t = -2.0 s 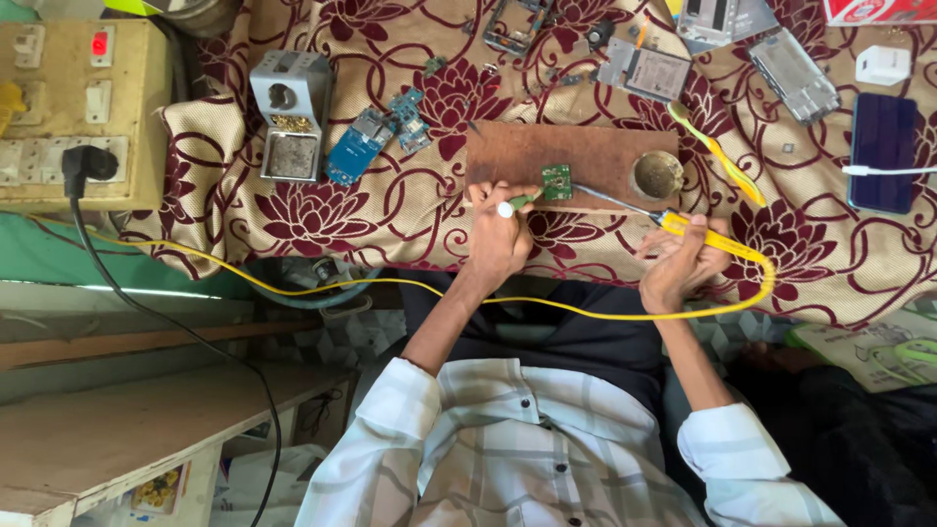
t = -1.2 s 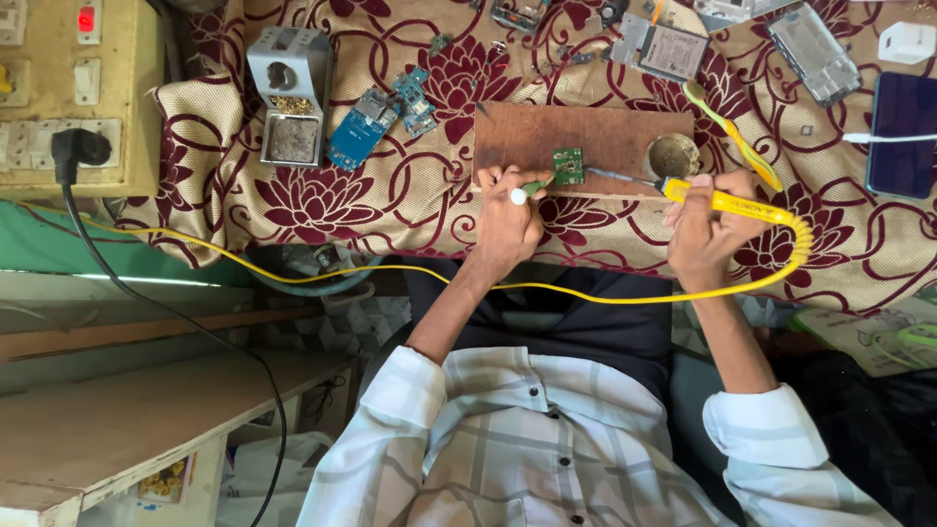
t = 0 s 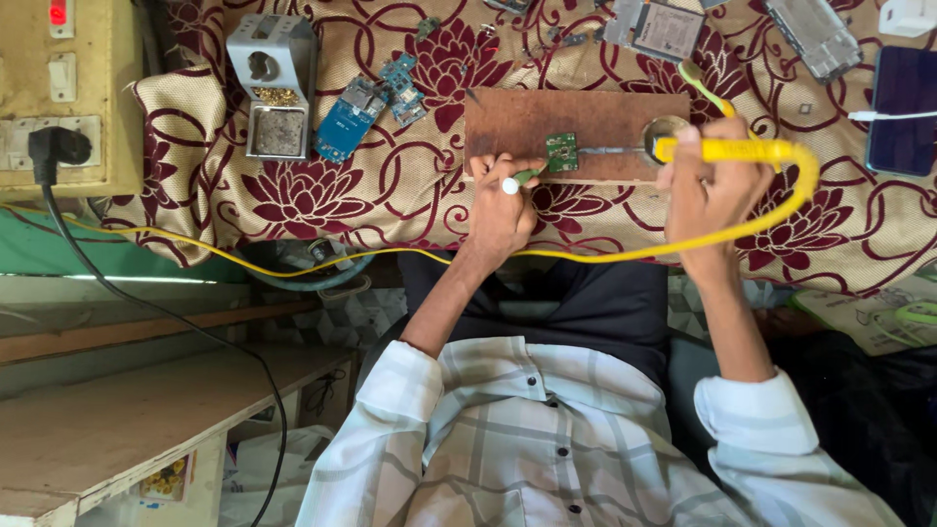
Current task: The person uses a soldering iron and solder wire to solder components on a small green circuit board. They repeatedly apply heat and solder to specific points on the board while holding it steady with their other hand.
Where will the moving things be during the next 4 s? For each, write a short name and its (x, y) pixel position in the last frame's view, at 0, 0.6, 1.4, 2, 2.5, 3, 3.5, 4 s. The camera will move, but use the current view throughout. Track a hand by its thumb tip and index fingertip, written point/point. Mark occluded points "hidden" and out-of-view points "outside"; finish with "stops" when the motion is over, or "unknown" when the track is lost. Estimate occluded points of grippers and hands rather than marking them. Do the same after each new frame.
yellow soldering iron: (679, 149) (772, 170) (710, 191) (692, 195) (698, 197) (688, 197) stops
green screwdriver with white cap: (521, 179) (522, 178) (517, 175) (514, 172) (504, 170) (511, 165) (514, 173) (519, 180)
left hand: (522, 193)/(536, 174) (520, 194)/(537, 170) (516, 186)/(528, 174) (521, 175)/(531, 172) (510, 168)/(521, 156) (513, 163)/(530, 152) (519, 171)/(530, 164) (528, 188)/(542, 167)
right hand: (687, 134)/(689, 161) (792, 150)/(776, 179) (751, 194)/(723, 183) (726, 194)/(700, 191) (734, 199)/(707, 194) (722, 197)/(698, 191) (720, 200)/(695, 195) (728, 201)/(700, 195)

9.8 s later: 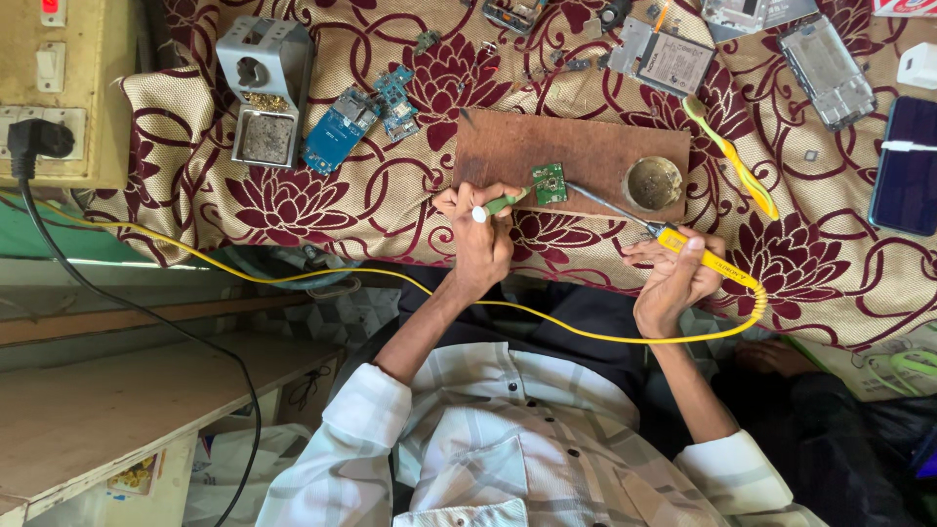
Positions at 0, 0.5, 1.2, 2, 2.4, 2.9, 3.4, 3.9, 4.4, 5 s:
yellow soldering iron: (672, 240) (671, 238) (666, 242) (673, 227) (670, 241) (668, 234) (673, 230) (664, 234) (686, 232) (670, 213)
green screwdriver with white cap: (496, 206) (497, 206) (496, 204) (498, 202) (499, 194) (494, 189) (497, 207) (498, 179) (510, 177) (509, 182)
left hand: (501, 217)/(512, 197) (501, 212)/(510, 198) (501, 210)/(512, 194) (502, 207)/(505, 197) (500, 204)/(512, 182) (499, 195)/(513, 172) (511, 212)/(516, 199) (502, 182)/(512, 178) (517, 185)/(516, 188) (517, 191)/(517, 185)
right hand: (699, 240)/(682, 232) (701, 241)/(682, 232) (691, 241)/(683, 238) (701, 226)/(692, 226) (706, 242)/(683, 235) (699, 237)/(680, 229) (701, 239)/(684, 223) (684, 254)/(680, 229) (711, 253)/(705, 229) (695, 207)/(682, 207)

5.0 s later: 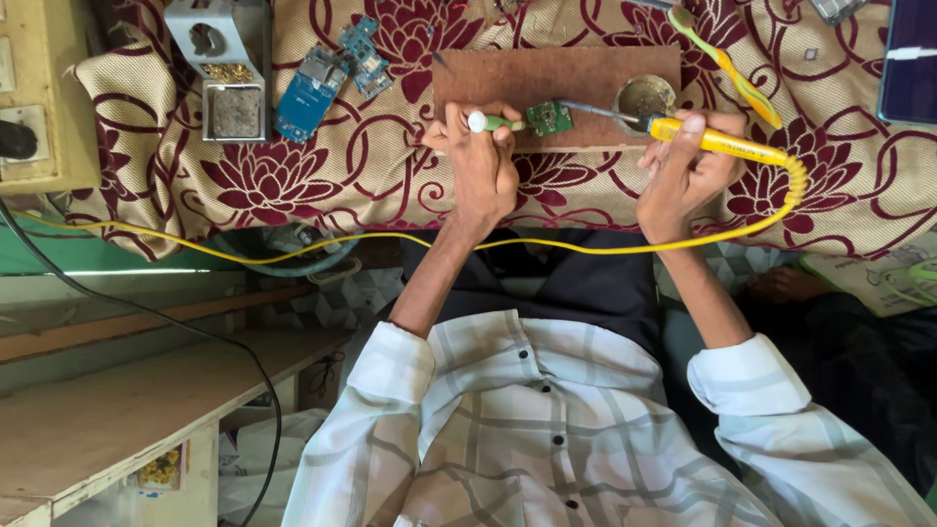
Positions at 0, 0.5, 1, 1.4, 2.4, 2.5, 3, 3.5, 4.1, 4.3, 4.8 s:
yellow soldering iron: (668, 130) (667, 139) (671, 149) (680, 141) (678, 111) (670, 106) (662, 74) (665, 66) (666, 65) (662, 68) (650, 94)
green screwdriver with white cap: (495, 123) (490, 122) (485, 114) (495, 122) (499, 133) (498, 133) (497, 136) (501, 136) (485, 146) (481, 141) (493, 129)
left hand: (504, 132)/(504, 125) (494, 120)/(498, 121) (487, 122)/(489, 117) (495, 132)/(498, 126) (504, 136)/(506, 127) (505, 135)/(507, 126) (503, 140)/(506, 120) (510, 138)/(514, 109) (493, 139)/(500, 131) (489, 139)/(500, 129) (501, 136)/(501, 130)
right hand: (694, 117)/(680, 122) (698, 127)/(686, 133) (704, 137)/(690, 145) (719, 131)/(698, 140) (701, 89)/(693, 116) (690, 82)/(685, 109) (678, 58)/(675, 93) (672, 44)/(685, 91) (664, 38)/(682, 83) (655, 42)/(677, 95) (636, 73)/(656, 112)

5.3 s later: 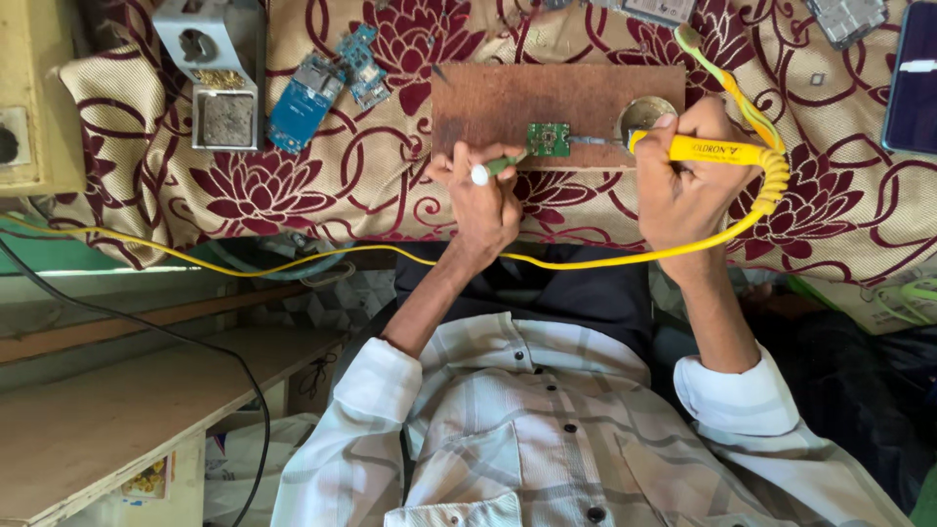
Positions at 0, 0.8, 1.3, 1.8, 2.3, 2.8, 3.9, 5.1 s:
yellow soldering iron: (662, 145) (662, 142) (661, 148) (817, 185) (768, 174) (767, 171) (700, 185) (699, 184)
right hand: (654, 121)/(670, 168) (666, 118)/(682, 159) (681, 126)/(687, 160) (881, 184)/(850, 191) (809, 154)/(794, 178) (821, 193)/(777, 179) (749, 179)/(712, 182) (744, 182)/(717, 178)

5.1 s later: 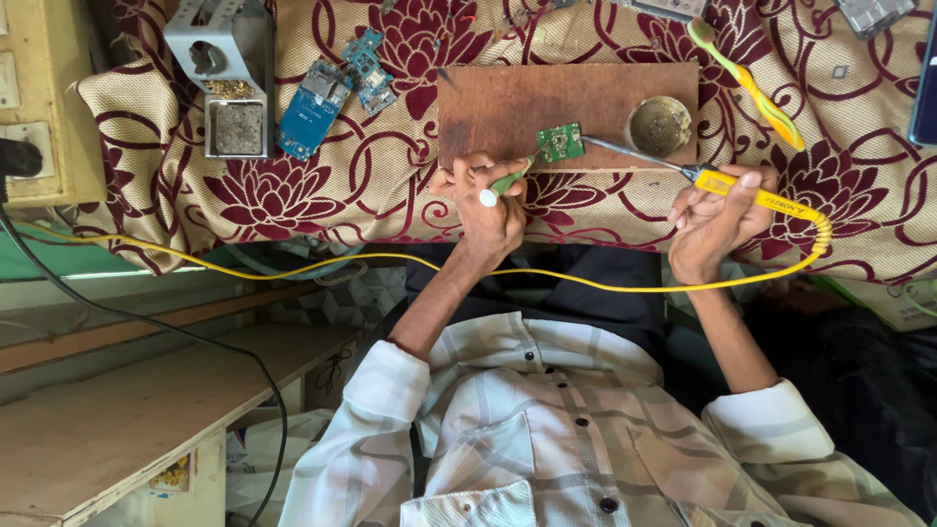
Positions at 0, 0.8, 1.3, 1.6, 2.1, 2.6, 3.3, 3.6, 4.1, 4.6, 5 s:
yellow soldering iron: (712, 181) (707, 181) (715, 183) (708, 182) (709, 183) (710, 181) (705, 185) (700, 186) (688, 173) (693, 148) (695, 124)
green screwdriver with white cap: (504, 184) (507, 184) (505, 183) (504, 181) (505, 184) (506, 184) (505, 181) (509, 178) (502, 167) (485, 138) (496, 132)
left hand: (510, 185)/(522, 162) (513, 186)/(525, 161) (508, 191)/(522, 160) (509, 185)/(522, 159) (511, 183)/(525, 159) (513, 182)/(523, 162) (511, 177)/(524, 159) (512, 182)/(527, 156) (505, 168)/(518, 156) (490, 143)/(496, 113) (461, 179)/(503, 127)
right hand: (760, 180)/(731, 175) (752, 180)/(722, 180) (766, 177)/(732, 177) (757, 176)/(723, 182) (756, 176)/(725, 183) (758, 176)/(727, 181) (737, 174)/(723, 190) (729, 175)/(719, 188) (715, 160)/(717, 183) (695, 131)/(709, 166) (694, 108)/(708, 144)

